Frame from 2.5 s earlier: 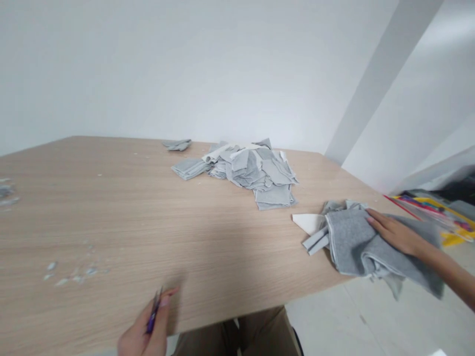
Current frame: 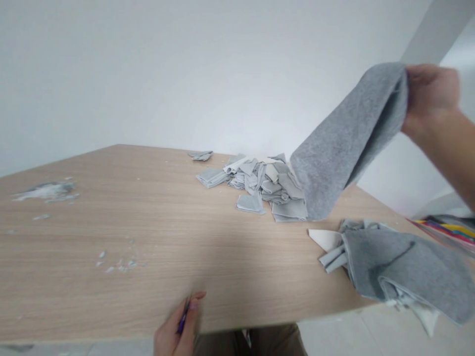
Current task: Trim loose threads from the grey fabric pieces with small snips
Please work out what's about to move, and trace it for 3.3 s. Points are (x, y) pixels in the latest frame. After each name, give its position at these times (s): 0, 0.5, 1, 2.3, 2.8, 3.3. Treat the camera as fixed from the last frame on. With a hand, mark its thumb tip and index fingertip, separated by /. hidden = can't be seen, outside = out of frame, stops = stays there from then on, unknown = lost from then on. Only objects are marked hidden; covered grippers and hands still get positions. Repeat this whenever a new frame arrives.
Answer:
large grey fabric piece: (350, 138) (385, 212) (420, 288) (389, 269) stops

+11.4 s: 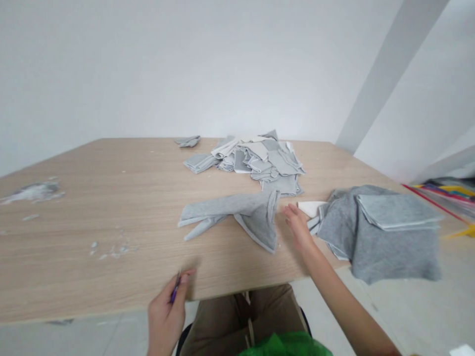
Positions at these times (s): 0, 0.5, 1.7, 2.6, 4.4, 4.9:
small purple thread snips: (175, 289) (200, 281) (252, 263) (248, 265) stops
left hand: (188, 278)/(191, 272) (214, 271)/(214, 270) (261, 260)/(263, 258) (249, 263)/(260, 265) (253, 259)/(255, 248) (253, 260)/(255, 251)
right hand: (284, 211)/(282, 206) (281, 253)/(277, 242) (317, 245)/(314, 244) (139, 237)/(133, 241) unknown

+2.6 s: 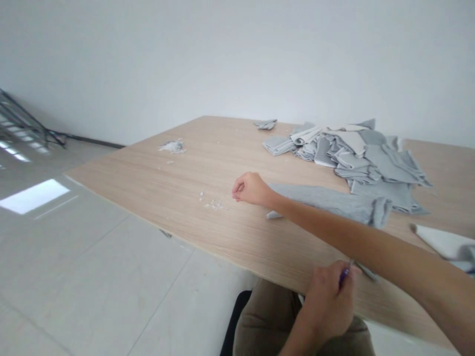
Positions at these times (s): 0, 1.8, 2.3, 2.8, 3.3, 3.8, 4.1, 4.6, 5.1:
small purple thread snips: (345, 274) (342, 267) (342, 270) (344, 262) (345, 264) (345, 263) (346, 264) (350, 268) (355, 259)
left hand: (351, 273)/(361, 282) (355, 271)/(349, 257) (356, 272)/(350, 261) (352, 267)/(344, 264) (352, 268)/(343, 269) (352, 268)/(343, 267) (353, 269)/(343, 267) (356, 271)/(349, 270) unknown

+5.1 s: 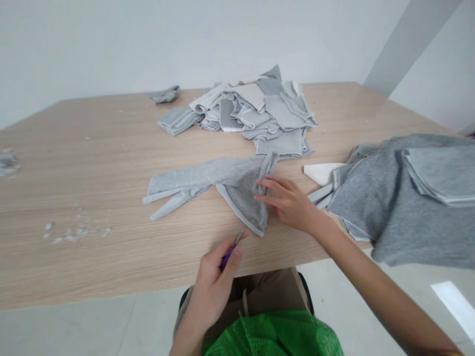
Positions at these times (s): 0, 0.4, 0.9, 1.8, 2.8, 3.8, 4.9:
small purple thread snips: (245, 229) (249, 221) (247, 214) (220, 215) hidden (234, 223) (228, 222)
right hand: (278, 205)/(256, 201) (262, 205)/(254, 207) (255, 206)/(251, 207) (247, 206)/(246, 207) (246, 208)/(245, 212) (247, 209)/(245, 211) (243, 213)/(246, 213)

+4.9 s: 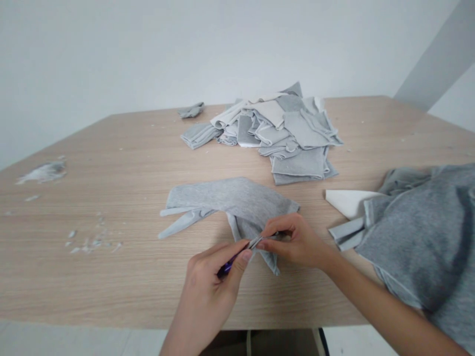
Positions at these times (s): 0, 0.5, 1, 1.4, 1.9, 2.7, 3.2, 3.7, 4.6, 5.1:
small purple thread snips: (236, 259) (229, 266) (158, 267) (112, 252) (107, 284) (140, 292) (151, 285) (158, 279) (161, 280) (162, 278)
grey fabric piece with narrow tails: (239, 201) (235, 203) (204, 210) (180, 211) (186, 213) (178, 218) (179, 217) (180, 220) (184, 220) (185, 218)
left hand: (250, 253)/(255, 240) (242, 261)/(249, 247) (167, 257)/(183, 251) (105, 255)/(130, 250) (115, 278)/(131, 259) (150, 290)/(148, 265) (158, 285)/(154, 263) (157, 287)/(154, 265) (156, 289)/(154, 269) (154, 289)/(156, 269)
right hand: (254, 252)/(257, 249) (249, 254)/(250, 256) (170, 253)/(180, 253) (137, 249)/(150, 251) (157, 260)/(165, 259) (157, 272)/(160, 271) (159, 272)/(163, 273) (160, 271)/(166, 273) (166, 268)/(170, 270) (167, 268)/(172, 269)

